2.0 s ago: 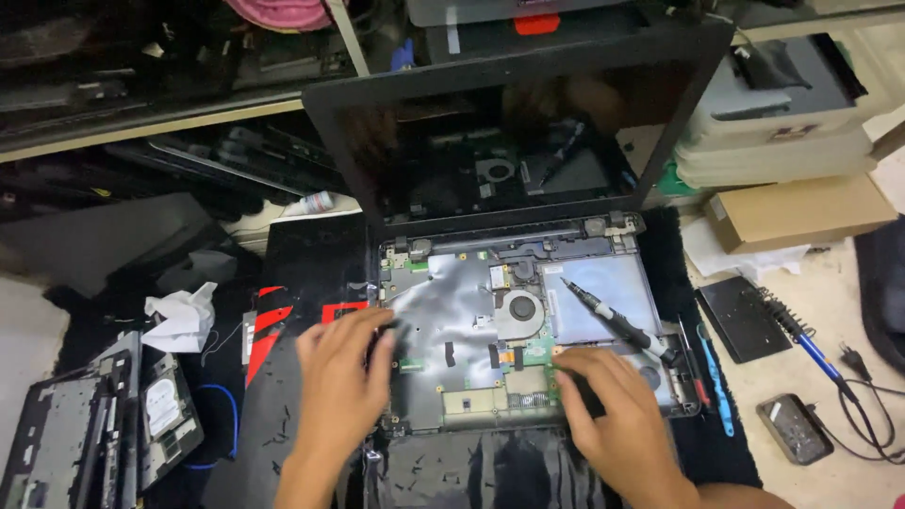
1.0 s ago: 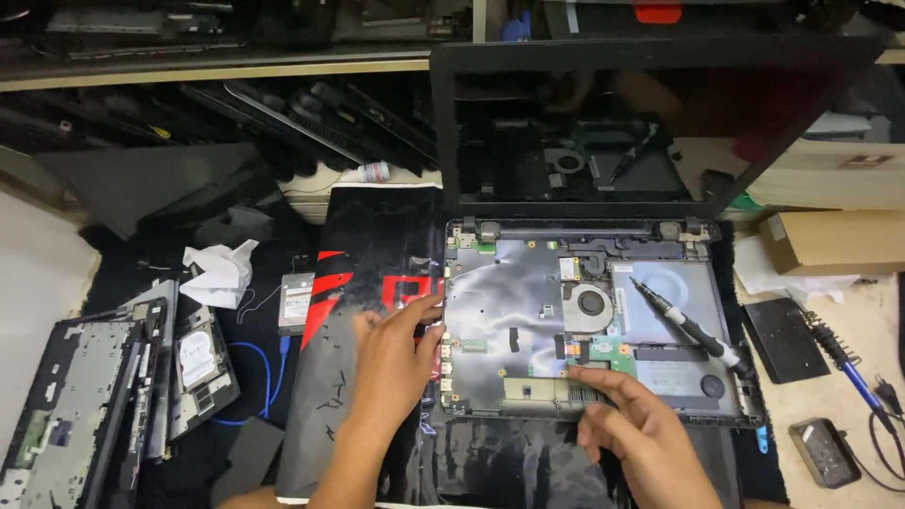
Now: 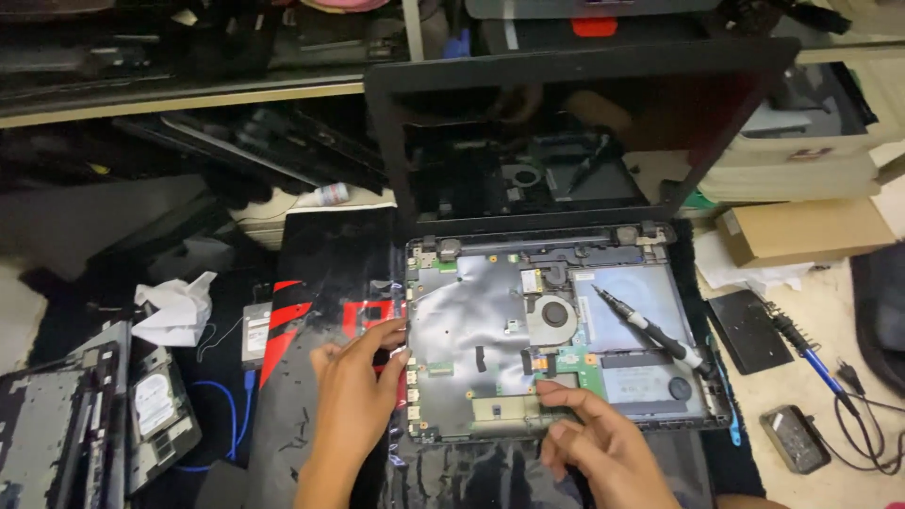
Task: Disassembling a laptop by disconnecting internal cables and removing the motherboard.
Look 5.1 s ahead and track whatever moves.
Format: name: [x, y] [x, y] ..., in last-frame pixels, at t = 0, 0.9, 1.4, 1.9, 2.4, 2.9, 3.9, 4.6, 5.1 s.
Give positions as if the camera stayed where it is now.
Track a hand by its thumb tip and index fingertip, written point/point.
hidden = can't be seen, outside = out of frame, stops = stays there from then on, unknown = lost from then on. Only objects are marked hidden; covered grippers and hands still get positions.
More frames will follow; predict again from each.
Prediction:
right hand: [554, 418]/[541, 402] [552, 426]/[538, 412] [555, 437]/[540, 419] [610, 384]/[600, 361] [568, 386]/[571, 354] [567, 380]/[560, 352] [558, 350]/[551, 293] [565, 343]/[558, 291] [574, 337]/[550, 287]

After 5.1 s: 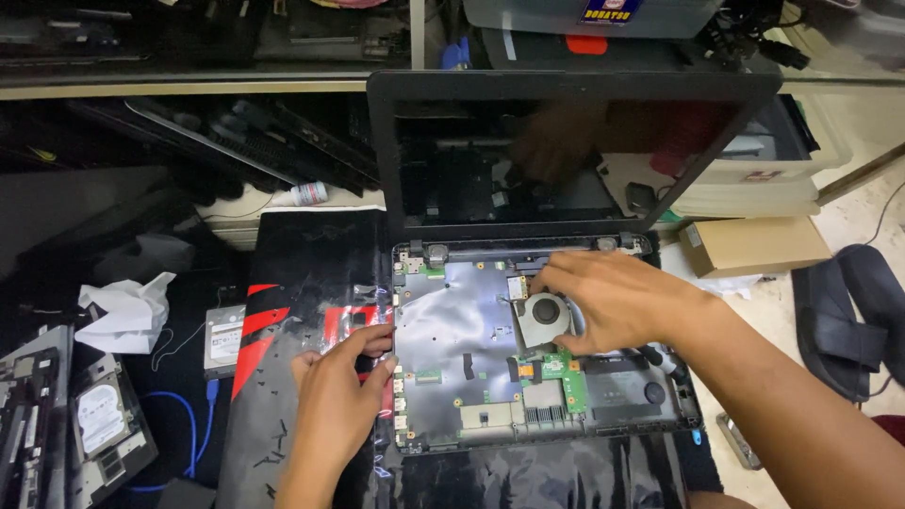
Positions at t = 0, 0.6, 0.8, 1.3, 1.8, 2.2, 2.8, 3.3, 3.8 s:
silver laptop cooling fan: [543, 317] [540, 318] [537, 317] [526, 307] [534, 317] [522, 308] hidden hidden [527, 298]
right hand: [561, 343]/[537, 294] [546, 320]/[560, 289] [533, 310]/[559, 286] [544, 284]/[539, 273] [546, 299]/[557, 280] [507, 306]/[492, 275] [510, 296]/[506, 287] [514, 302]/[509, 295] [550, 285]/[553, 264]

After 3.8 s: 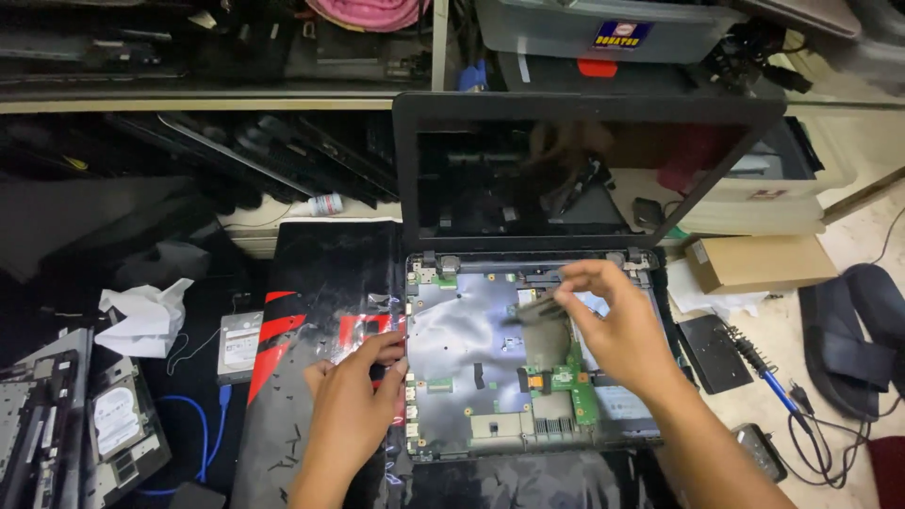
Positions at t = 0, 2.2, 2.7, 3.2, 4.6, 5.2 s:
silver laptop cooling fan: [539, 310] outside hidden hidden hidden hidden
left hand: [399, 362]/[405, 339] outside unknown

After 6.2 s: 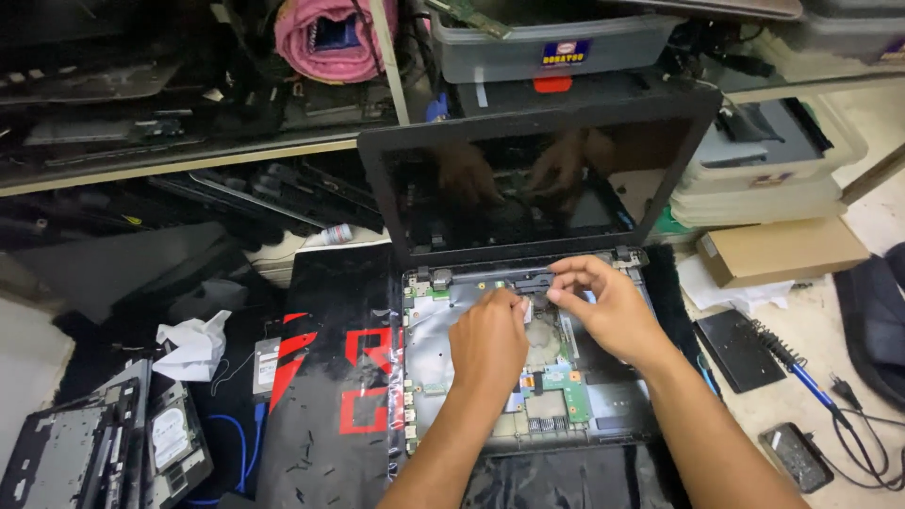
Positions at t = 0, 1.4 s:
small wireless card with white label: [526, 308] outside
left hand: [522, 305]/[515, 313] outside
right hand: [554, 297]/[554, 267] [556, 399]/[549, 399]

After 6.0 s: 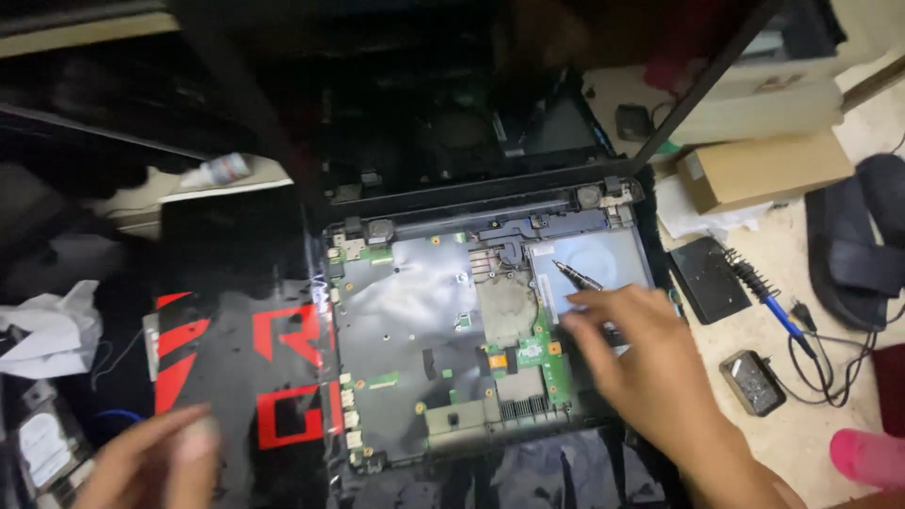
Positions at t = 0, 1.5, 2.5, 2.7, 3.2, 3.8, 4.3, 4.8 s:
small green circuit board with orange ribbon: [539, 353] [520, 366] [535, 361] [531, 361] [522, 367] [522, 361] [516, 370] [523, 368]
left hand: [201, 429]/[201, 405] [332, 399]/[343, 383] stops
right hand: [564, 330]/[564, 308] [496, 394]/[484, 346] [532, 384]/[507, 333] [534, 382]/[502, 339] [497, 401]/[479, 342] [514, 409]/[499, 386] [499, 416]/[488, 353] [501, 395]/[481, 341]

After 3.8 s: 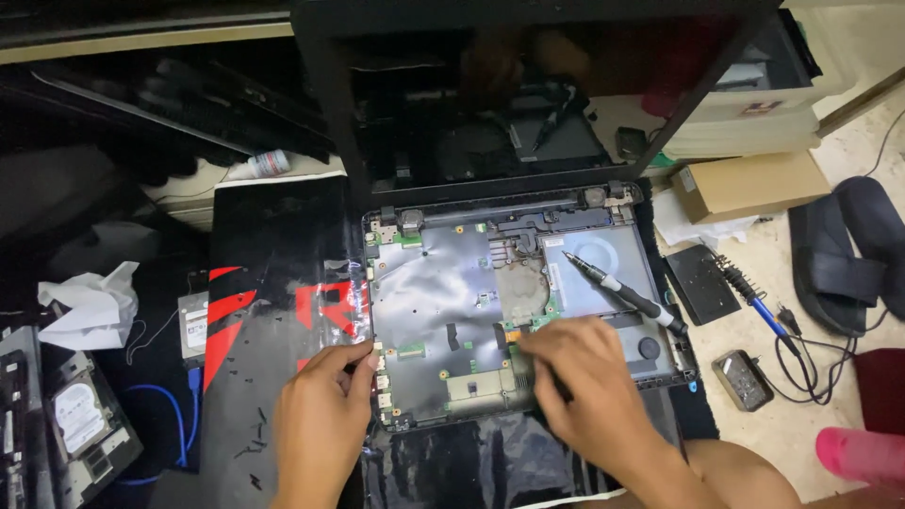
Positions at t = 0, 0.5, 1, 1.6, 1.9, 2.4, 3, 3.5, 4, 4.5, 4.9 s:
small green circuit board with orange ribbon: [540, 325] [533, 337] [539, 336] [537, 335] [544, 335] [543, 332] [530, 338] [535, 335] [526, 338] [542, 336] [535, 333]
right hand: [533, 366]/[520, 345] [518, 378]/[509, 320] [519, 359]/[503, 312] [517, 357]/[499, 316] [536, 360]/[509, 303] [536, 355]/[508, 309] [520, 351]/[522, 338] [528, 350]/[534, 339] [521, 350]/[521, 339] [523, 368]/[518, 330] [544, 336]/[518, 327]

